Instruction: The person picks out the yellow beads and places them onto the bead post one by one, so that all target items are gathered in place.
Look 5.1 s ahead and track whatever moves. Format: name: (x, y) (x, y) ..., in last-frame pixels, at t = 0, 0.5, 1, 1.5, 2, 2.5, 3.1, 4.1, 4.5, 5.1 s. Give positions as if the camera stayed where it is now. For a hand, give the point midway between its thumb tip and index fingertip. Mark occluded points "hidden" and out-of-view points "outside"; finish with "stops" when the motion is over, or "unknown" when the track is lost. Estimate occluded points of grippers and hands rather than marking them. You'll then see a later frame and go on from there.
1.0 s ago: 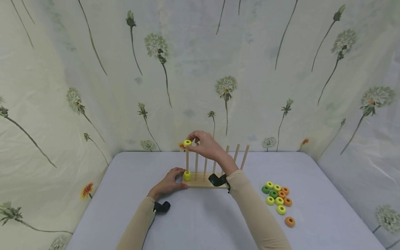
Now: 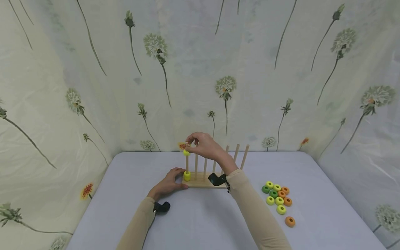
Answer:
yellow bead: (187, 152) (187, 171) stops
right hand: (194, 145) (195, 144) (196, 143) (199, 146) (214, 164) (236, 181) (271, 193) (286, 204) stops

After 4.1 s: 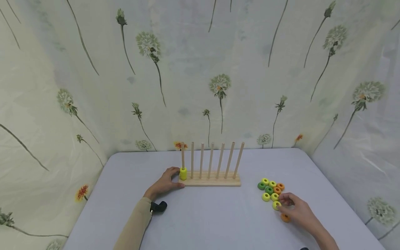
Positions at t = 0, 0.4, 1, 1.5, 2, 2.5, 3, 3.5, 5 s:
yellow bead: (276, 206) (277, 205) (277, 205) (276, 205) (274, 199) (260, 192) (242, 187) (222, 176) (193, 140)
right hand: (282, 200) (282, 201) (281, 202) (281, 201) (277, 195) (264, 188) (247, 185) (229, 175) (200, 140)

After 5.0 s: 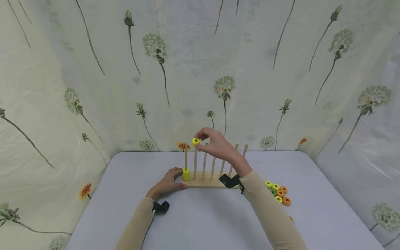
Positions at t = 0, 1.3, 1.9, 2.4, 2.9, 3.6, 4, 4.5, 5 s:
yellow bead: (196, 141) (186, 143) (186, 168) stops
right hand: (203, 142) (194, 143) (194, 144) (195, 144) (201, 143) (214, 168) (228, 183) (261, 188) (278, 190)

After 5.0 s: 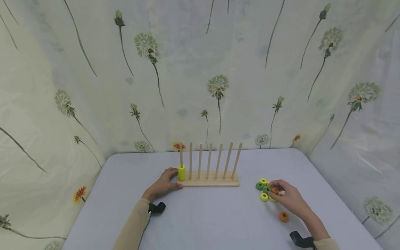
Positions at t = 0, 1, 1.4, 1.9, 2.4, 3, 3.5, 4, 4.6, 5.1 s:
yellow bead: (264, 197) (264, 197) (262, 196) (263, 195) (262, 192) (247, 182) (227, 169) (211, 153) (193, 141) (184, 141)
right hand: (273, 187) (269, 194) (268, 193) (268, 192) (267, 189) (252, 180) (233, 168) (218, 152) (200, 141) (191, 141)

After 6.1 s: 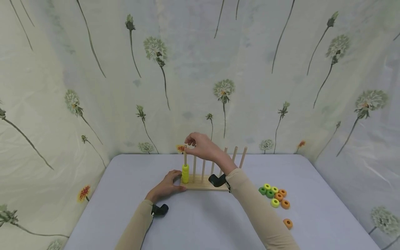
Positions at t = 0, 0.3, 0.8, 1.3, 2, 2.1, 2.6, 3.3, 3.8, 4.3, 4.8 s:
right hand: (194, 146) (194, 146) (198, 145) (213, 159) (241, 175) (247, 177) (272, 188) (282, 198) (281, 199) (279, 200) (278, 201)

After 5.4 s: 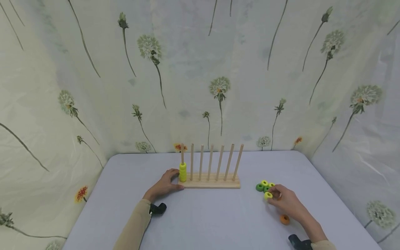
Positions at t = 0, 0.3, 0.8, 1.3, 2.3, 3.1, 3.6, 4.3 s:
yellow bead: (268, 196) (263, 193) (247, 187) (228, 175) (199, 148) (187, 141) (185, 142) (182, 145)
right hand: (272, 193) (267, 190) (252, 184) (233, 174) (206, 148) (195, 141) (192, 142) (190, 144)

